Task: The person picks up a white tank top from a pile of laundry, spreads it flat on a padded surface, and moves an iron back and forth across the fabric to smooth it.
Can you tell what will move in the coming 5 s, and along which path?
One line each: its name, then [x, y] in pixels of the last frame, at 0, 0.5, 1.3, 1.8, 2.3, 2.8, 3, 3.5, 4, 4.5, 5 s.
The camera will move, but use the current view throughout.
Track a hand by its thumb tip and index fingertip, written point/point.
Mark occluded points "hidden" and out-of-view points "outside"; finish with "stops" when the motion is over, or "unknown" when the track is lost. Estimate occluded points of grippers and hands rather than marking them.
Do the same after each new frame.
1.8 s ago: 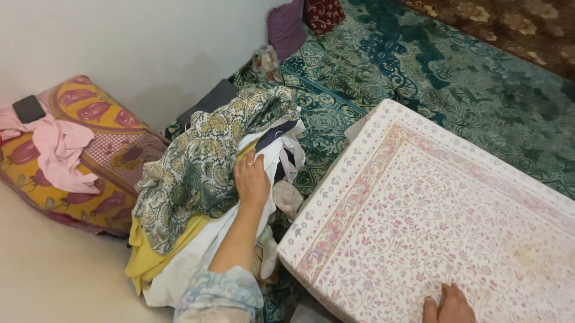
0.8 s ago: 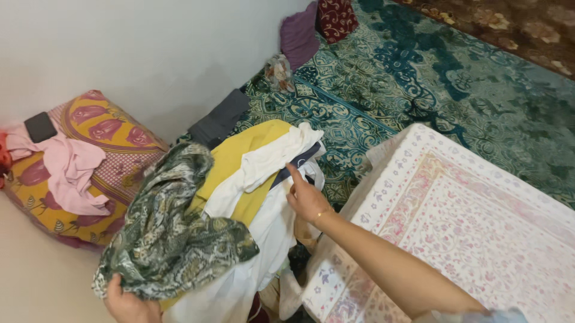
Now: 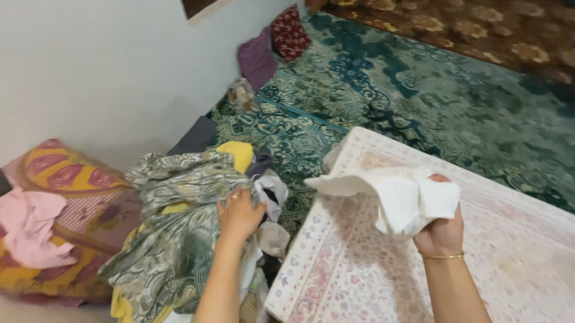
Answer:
green paisley patterned garment: [175, 224] outside stops
white tank top: [400, 196] [480, 305] [460, 318] outside [492, 263] [487, 278] [478, 275] [501, 297] outside outside outside
left hand: [267, 203]/[252, 192] [389, 271]/[391, 235] [402, 309]/[388, 298] [403, 272]/[391, 273] [377, 256]/[375, 246] outside outside/[466, 304] [470, 313]/[475, 306] outside [512, 316]/[524, 306] outside
right hand: [415, 197]/[406, 193] outside/[539, 300] outside outside outside outside outside outside outside outside outside

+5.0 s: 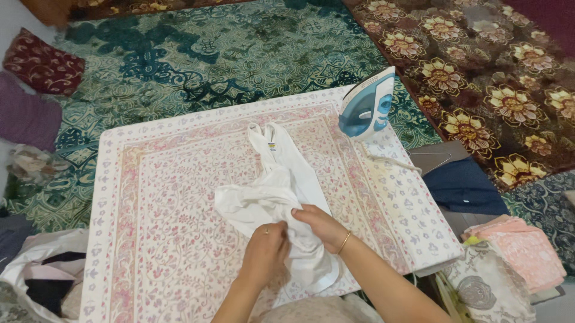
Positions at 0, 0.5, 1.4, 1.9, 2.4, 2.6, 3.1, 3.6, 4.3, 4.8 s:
white tank top: [279, 202] [284, 218] [276, 222] [280, 191] [262, 212] [272, 214] [277, 210] [280, 215] [284, 217] [267, 199]
left hand: [287, 242]/[285, 229] [259, 267]/[261, 260] [238, 182]/[245, 174] [236, 173]/[242, 165] [210, 163]/[231, 164] [214, 180]/[220, 172] [255, 246]/[261, 235] [271, 235]/[263, 236] [237, 187]/[243, 175] [212, 146]/[199, 108]
right hand: [291, 210]/[284, 217] [321, 193]/[315, 191] [309, 213]/[307, 197] [312, 171]/[302, 160] [316, 193]/[302, 184] [322, 184]/[314, 170] [307, 239]/[298, 237] [300, 232]/[306, 230] [280, 205]/[277, 199] [312, 136]/[301, 98]

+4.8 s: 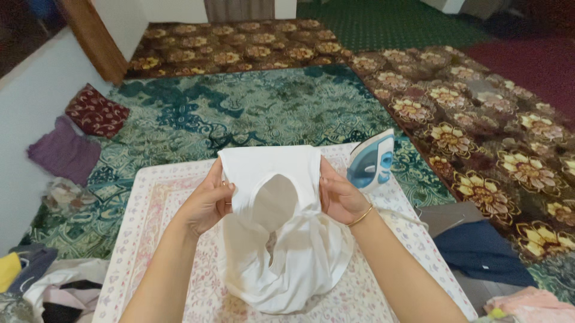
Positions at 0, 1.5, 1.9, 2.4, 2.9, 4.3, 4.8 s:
white tank top: [277, 233] [235, 158] [246, 128] [246, 130] [268, 93] [260, 217] [263, 216]
left hand: [236, 185]/[229, 154] [164, 12]/[179, 5] outside outside outside [248, 290]/[243, 270] [247, 278]/[242, 277]
right hand: [318, 181]/[311, 152] [293, 46]/outside outside outside outside [318, 265]/[309, 247] [336, 251]/[335, 249]

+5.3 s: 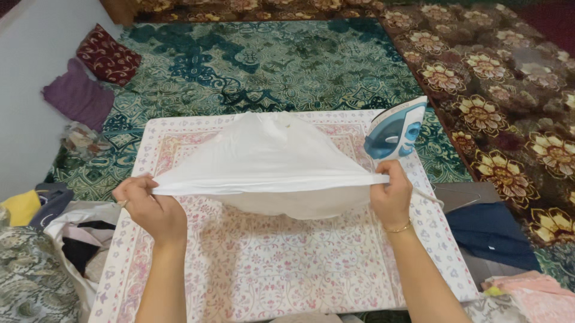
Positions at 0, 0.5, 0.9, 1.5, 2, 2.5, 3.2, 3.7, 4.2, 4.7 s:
white tank top: [270, 166] [276, 189] [267, 164] [274, 174] [280, 88] [277, 189] [271, 205] [269, 191] [274, 189] [268, 186]
left hand: [149, 188]/[158, 187] [191, 252]/[186, 242] [187, 186]/[190, 181] [175, 188]/[181, 189] [150, 119]/[149, 99] [176, 251]/[184, 236] [180, 200]/[183, 198] [228, 151]/[225, 148] [242, 150]/[241, 149] [215, 147]/[212, 150]
right hand: [382, 177]/[379, 172] [388, 218]/[386, 212] [366, 174]/[359, 165] [371, 192]/[359, 192] [409, 133]/[410, 110] [376, 233]/[371, 227] [357, 195]/[352, 187] [320, 148]/[321, 136] [321, 150]/[319, 144] [320, 148]/[320, 145]

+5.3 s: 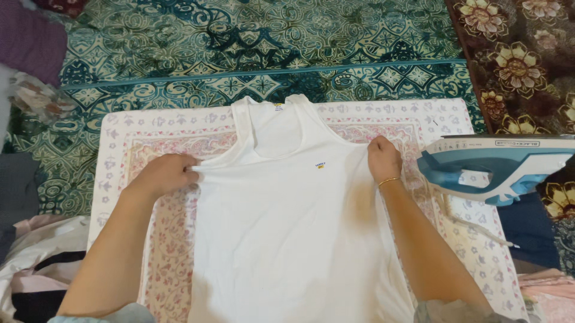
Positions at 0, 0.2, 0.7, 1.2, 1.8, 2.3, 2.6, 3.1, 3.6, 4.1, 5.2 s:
white tank top: [292, 220] [289, 213] [293, 212] [288, 210] [288, 220] [292, 228] [295, 238] [295, 244] [295, 256] [296, 264] [298, 254]
left hand: [198, 175]/[197, 174] [190, 161]/[187, 167] [196, 150]/[185, 154] [188, 152]/[189, 160] [182, 192]/[183, 203] [183, 231]/[183, 239] [194, 288]/[188, 293] outside outside outside outside
right hand: [372, 144]/[369, 146] [372, 143]/[372, 141] [369, 143]/[381, 138] [375, 141]/[374, 144] [378, 171]/[380, 175] [390, 204]/[393, 207] [396, 254]/[398, 256] [418, 311]/[416, 315] outside outside [413, 318]/[421, 285]

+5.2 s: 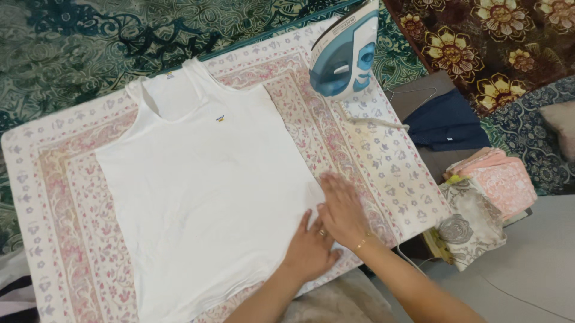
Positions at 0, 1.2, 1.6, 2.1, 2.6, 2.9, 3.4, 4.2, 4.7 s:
blue and white iron: [344, 56] [344, 56] [344, 56] [344, 56] [344, 56] [346, 56] [350, 208] [347, 260] [344, 232]
left hand: [342, 251]/[340, 223] [352, 266]/[366, 258] [325, 289]/[333, 287] [324, 229]/[326, 204] [363, 281]/[376, 251] [357, 281]/[367, 277] [316, 281]/[321, 261] [273, 212]/[279, 205] [264, 115]/[264, 103]
right hand: [319, 204]/[321, 176] [299, 166]/[311, 141] [325, 208]/[335, 180] [332, 234]/[343, 205] [362, 134]/[382, 114] [346, 84]/[361, 65] [344, 201]/[343, 178] [334, 253]/[347, 238] [334, 223]/[346, 209]

